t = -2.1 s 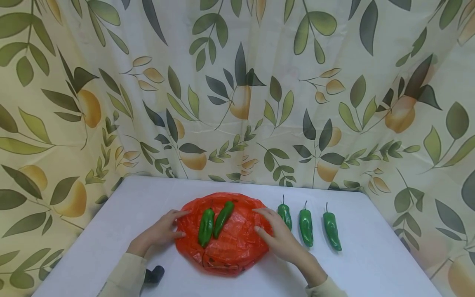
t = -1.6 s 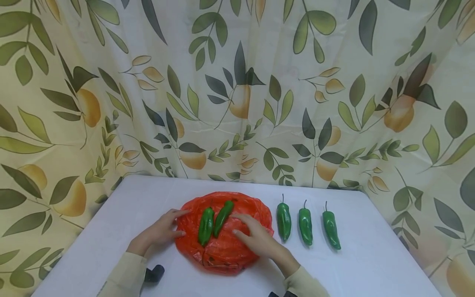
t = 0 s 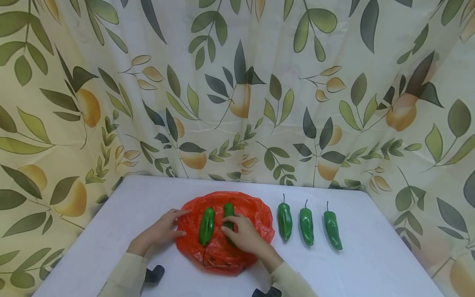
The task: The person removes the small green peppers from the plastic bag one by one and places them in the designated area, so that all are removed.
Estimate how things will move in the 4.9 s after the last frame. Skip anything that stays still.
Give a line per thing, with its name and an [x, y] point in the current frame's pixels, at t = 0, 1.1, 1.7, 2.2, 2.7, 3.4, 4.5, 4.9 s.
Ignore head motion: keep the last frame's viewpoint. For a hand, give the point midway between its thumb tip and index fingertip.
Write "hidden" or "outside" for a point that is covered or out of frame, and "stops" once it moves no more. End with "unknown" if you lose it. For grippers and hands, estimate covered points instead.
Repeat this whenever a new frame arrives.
dark green pepper: [229, 223] [245, 220] [257, 216] [265, 217] [272, 216] [280, 210] [289, 206] [298, 202]
right hand: [229, 225] [250, 219] [264, 214] [273, 207] [277, 204] [289, 201] [299, 195] [312, 190]

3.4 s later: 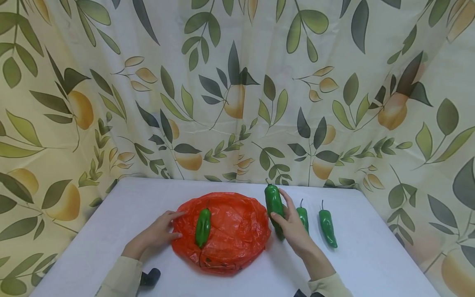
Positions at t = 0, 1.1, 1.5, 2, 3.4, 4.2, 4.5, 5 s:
dark green pepper: [275, 210] [285, 205] [296, 202] [320, 201] [344, 216] [344, 227] stops
right hand: [284, 200] [294, 194] [306, 189] [324, 195] [351, 208] [352, 219] stops

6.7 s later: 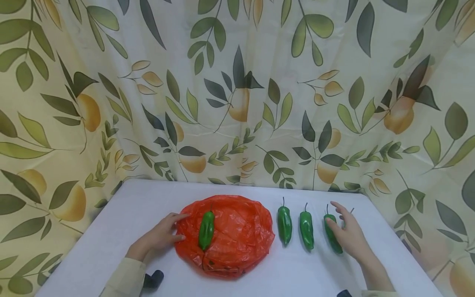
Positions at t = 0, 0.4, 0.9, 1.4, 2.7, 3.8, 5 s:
bright green pepper: [206, 230] [206, 230] [206, 230] [206, 230] [211, 227] [226, 233] [267, 223]
right hand: [336, 210] [309, 213] [263, 226] [225, 232] [213, 225] [231, 229] [273, 220]

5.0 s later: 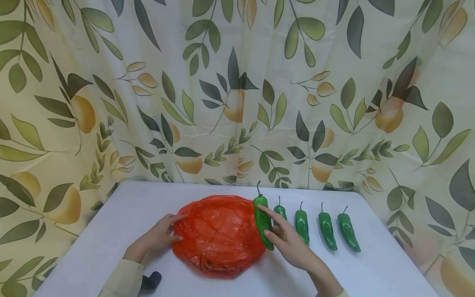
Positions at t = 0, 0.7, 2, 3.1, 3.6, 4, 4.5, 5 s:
bright green pepper: [263, 222] [298, 217] [348, 223] [368, 228] [370, 233] [363, 231] stops
right hand: [269, 218] [303, 211] [356, 212] [376, 220] [376, 227] [377, 230] [379, 232] [381, 233]

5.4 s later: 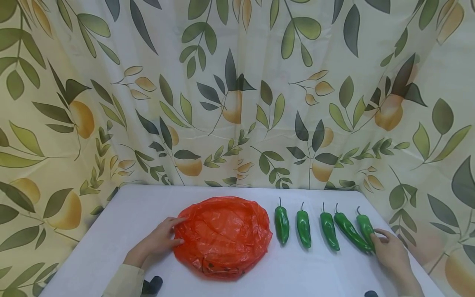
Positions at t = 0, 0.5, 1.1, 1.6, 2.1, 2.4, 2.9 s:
left hand: [194, 230] [195, 230] [194, 228] [191, 224] [187, 218] [188, 216] [193, 215]
right hand: [384, 231] [386, 228] [380, 217] [368, 214] [357, 213] [351, 213] [343, 212]

